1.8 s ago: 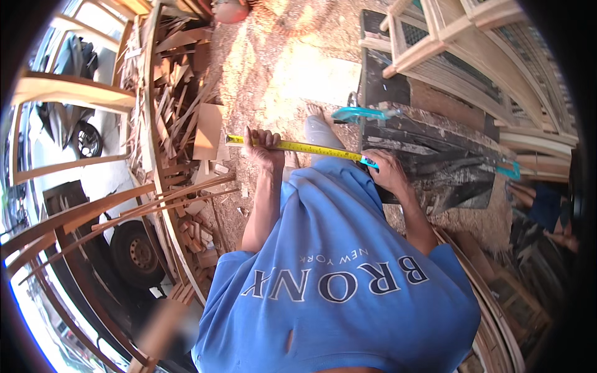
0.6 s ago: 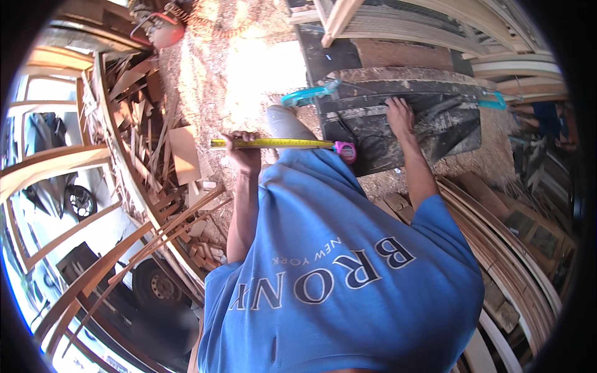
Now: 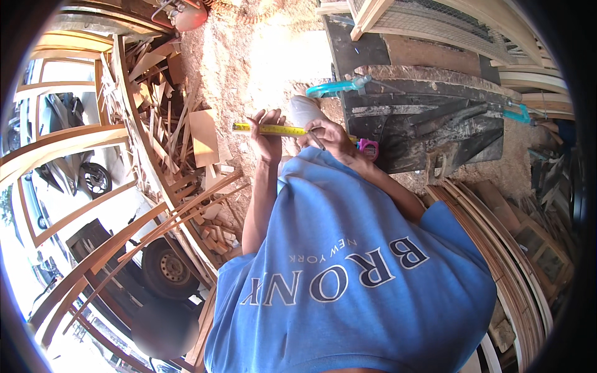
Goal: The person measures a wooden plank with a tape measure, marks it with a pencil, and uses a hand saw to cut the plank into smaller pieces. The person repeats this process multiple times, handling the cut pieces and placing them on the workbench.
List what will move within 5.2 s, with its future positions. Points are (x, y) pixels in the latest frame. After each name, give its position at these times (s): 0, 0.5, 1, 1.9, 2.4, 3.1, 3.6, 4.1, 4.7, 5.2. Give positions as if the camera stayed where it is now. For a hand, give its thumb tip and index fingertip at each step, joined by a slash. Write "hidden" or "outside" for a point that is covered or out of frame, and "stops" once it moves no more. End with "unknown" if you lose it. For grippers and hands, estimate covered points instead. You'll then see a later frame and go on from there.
pink tape measure: (368, 148) (369, 149) (368, 148) (368, 148) (362, 143) (377, 155) (386, 140) (427, 106) stops
long wooden plank: (289, 133) (287, 135) (286, 135) (287, 137) (294, 135) (314, 139) (318, 144) (320, 145) (320, 148) (358, 150)
dark pencil: (315, 139) (315, 123) (312, 133) (311, 137) (360, 165) (389, 167) (399, 155) (422, 102) hidden hidden
wooden-handled hand saw: (457, 152) (457, 152) (457, 152) (457, 152) (457, 152) (457, 152) (457, 152) (457, 152) (465, 159) (462, 167)
left hand: (246, 120)/(262, 110) (248, 121)/(264, 119) (248, 121)/(264, 120) (249, 124)/(264, 122) (249, 120)/(265, 118) (352, 163)/(331, 126) (333, 160)/(315, 137) (332, 156)/(316, 144) (344, 164)/(364, 144) (367, 178)/(377, 181)
right hand: (310, 134)/(304, 131) (294, 130)/(296, 129) (293, 137)/(296, 136) (293, 140)/(296, 140) (341, 158)/(351, 130) (359, 149)/(366, 143) (375, 132)/(382, 131) (406, 112)/(410, 98) (421, 164)/(444, 160) (426, 166)/(435, 167)

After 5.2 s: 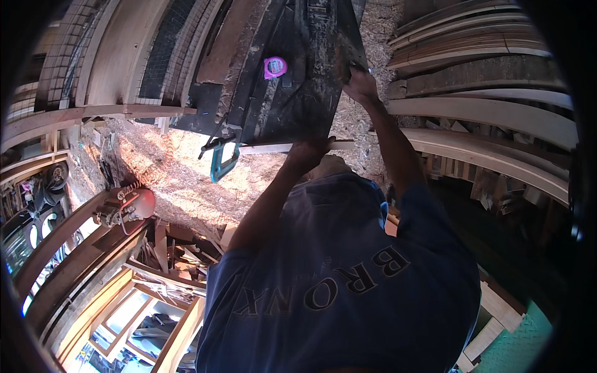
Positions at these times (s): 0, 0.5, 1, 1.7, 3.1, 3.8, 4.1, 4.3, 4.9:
long wooden plank: (294, 147) (312, 143) (316, 140) (317, 145) stops
wooden-handled hand saw: (348, 45) (428, 107) (440, 174) (335, 200) (326, 219) (322, 221) (339, 186) (331, 212) (344, 181)
left hand: (325, 150)/(332, 141) (343, 152)/(348, 145) (322, 137)/(320, 134) (325, 143)/(320, 140) (321, 145)/(323, 144) (322, 143)/(325, 142) (320, 145)/(322, 142) (321, 143)/(323, 141) (322, 148)/(323, 141)
right hand: (342, 80)/(348, 69) (417, 151)/(417, 149) (423, 225)/(419, 222) (309, 251)/(311, 253) (301, 286)/(300, 282) (284, 301)/(290, 294) (309, 237)/(310, 240) (295, 270)/(300, 266) (315, 224)/(316, 230)

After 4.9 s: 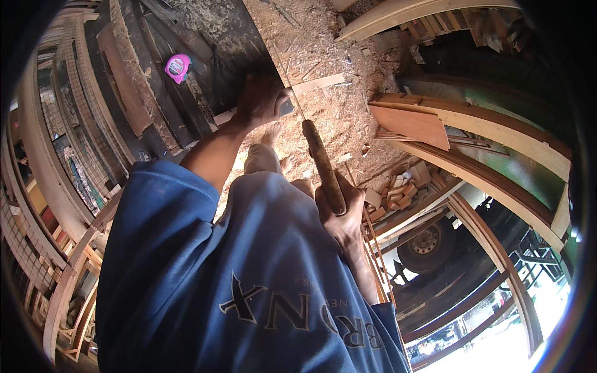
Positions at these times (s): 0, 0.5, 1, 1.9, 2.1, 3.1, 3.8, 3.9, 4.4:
wooden-handled hand saw: (309, 128) (324, 160) (302, 97) (326, 171) (306, 97) (327, 169) (312, 119) (308, 121) (309, 106)
left hand: (285, 95)/(282, 87) (288, 96)/(284, 91) (282, 101)/(280, 93) stops
right hand: (322, 187)/(328, 191) (333, 223)/(335, 222) (309, 164)/(317, 165) (351, 272)/(350, 259) (314, 162)/(321, 153) (342, 239)/(342, 225) (321, 188)/(323, 187) (323, 192)/(325, 193) (320, 171)/(326, 167)

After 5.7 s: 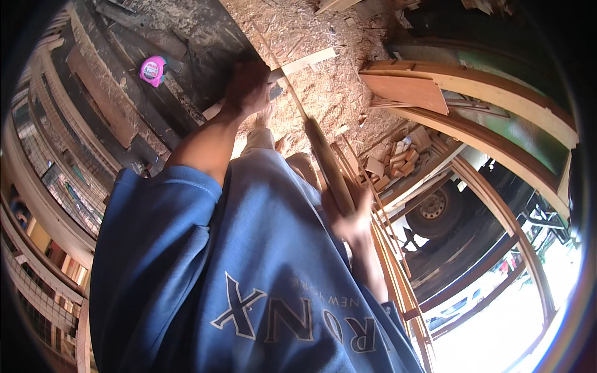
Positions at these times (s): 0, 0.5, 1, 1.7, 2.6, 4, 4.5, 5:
long wooden plank: (271, 77) (270, 77) (271, 75) (268, 76) (229, 100) (255, 96) (245, 81) hidden
dark pencil: (192, 69) (192, 69) (192, 69) (192, 69) (192, 69) (192, 69) (191, 77) (338, 48)
wooden-handled hand saw: (312, 128) (289, 85) (301, 97) (300, 101) (347, 154) (158, 4) outside outside
left hand: (263, 93)/(263, 81) (266, 85)/(275, 78) (266, 85)/(266, 75) (267, 86)/(271, 78) (269, 85)/(275, 68) (264, 103)/(267, 87) (260, 94)/(252, 72) (306, 128)/(306, 123)
right hand: (329, 192)/(328, 190) (312, 149)/(314, 149) (319, 156)/(319, 154) (315, 162)/(317, 156) (348, 194)/(348, 196) (205, 7)/(179, 8) (209, 64)/(198, 65) (331, 52)/(331, 54)

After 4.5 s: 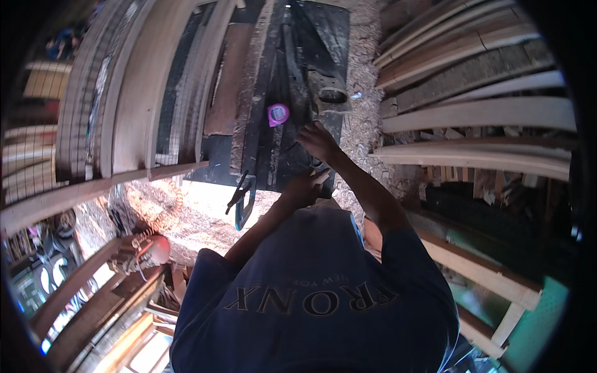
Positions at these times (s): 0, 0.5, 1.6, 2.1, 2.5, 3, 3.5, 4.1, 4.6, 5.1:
long wooden plank: (317, 174) hidden (330, 235) (370, 186) (345, 186) (311, 207) (289, 181) (292, 174) (296, 178) (295, 182)
short cut wood piece: (344, 185) (344, 185) (344, 185) (401, 195) (352, 158) (322, 176) (277, 153) (279, 146) (284, 147) (285, 150)
dark pencil: (296, 144) (372, 191) (354, 212) (422, 193) (380, 171) (328, 187) (328, 186) (360, 188) (354, 177) (347, 175)
left hand: (319, 188)/(325, 172) (322, 229)/(322, 227) (333, 235)/(330, 236) (379, 150)/(383, 144) (352, 146)/(353, 129) (314, 174)/(316, 158) (257, 157)/(255, 150) (253, 150)/(250, 146) (255, 153)/(253, 149) (259, 158)/(254, 153)
right hand: (305, 144)/(299, 138) (366, 191)/(364, 192) (348, 214)/(350, 210) (416, 190)/(414, 182) (363, 163)/(373, 135) (315, 184)/(322, 154) (318, 187)/(317, 176) (347, 185)/(345, 181) (339, 175)/(338, 177) (328, 175)/(329, 174)

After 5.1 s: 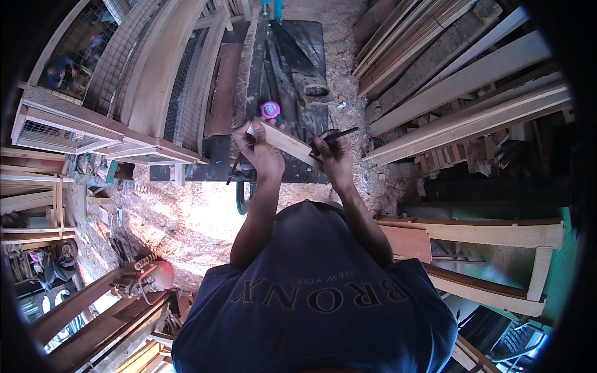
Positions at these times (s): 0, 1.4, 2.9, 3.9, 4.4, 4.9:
long wooden plank: (289, 145) (260, 210) (328, 172) stops
dark pencil: (336, 137) (276, 136) stops
wooden-handled hand saw: (307, 74) (307, 74) (307, 74) (385, 122) (360, 196) (356, 196)
left hand: (256, 124)/(251, 124) (212, 223)/(212, 205) (326, 170)/(326, 166) (331, 168)/(328, 167) stops
right hand: (319, 139)/(319, 139) (286, 151)/(281, 148) (344, 164)/(350, 153) (373, 178)/(377, 172) (349, 243)/(347, 243) (343, 246)/(344, 249)

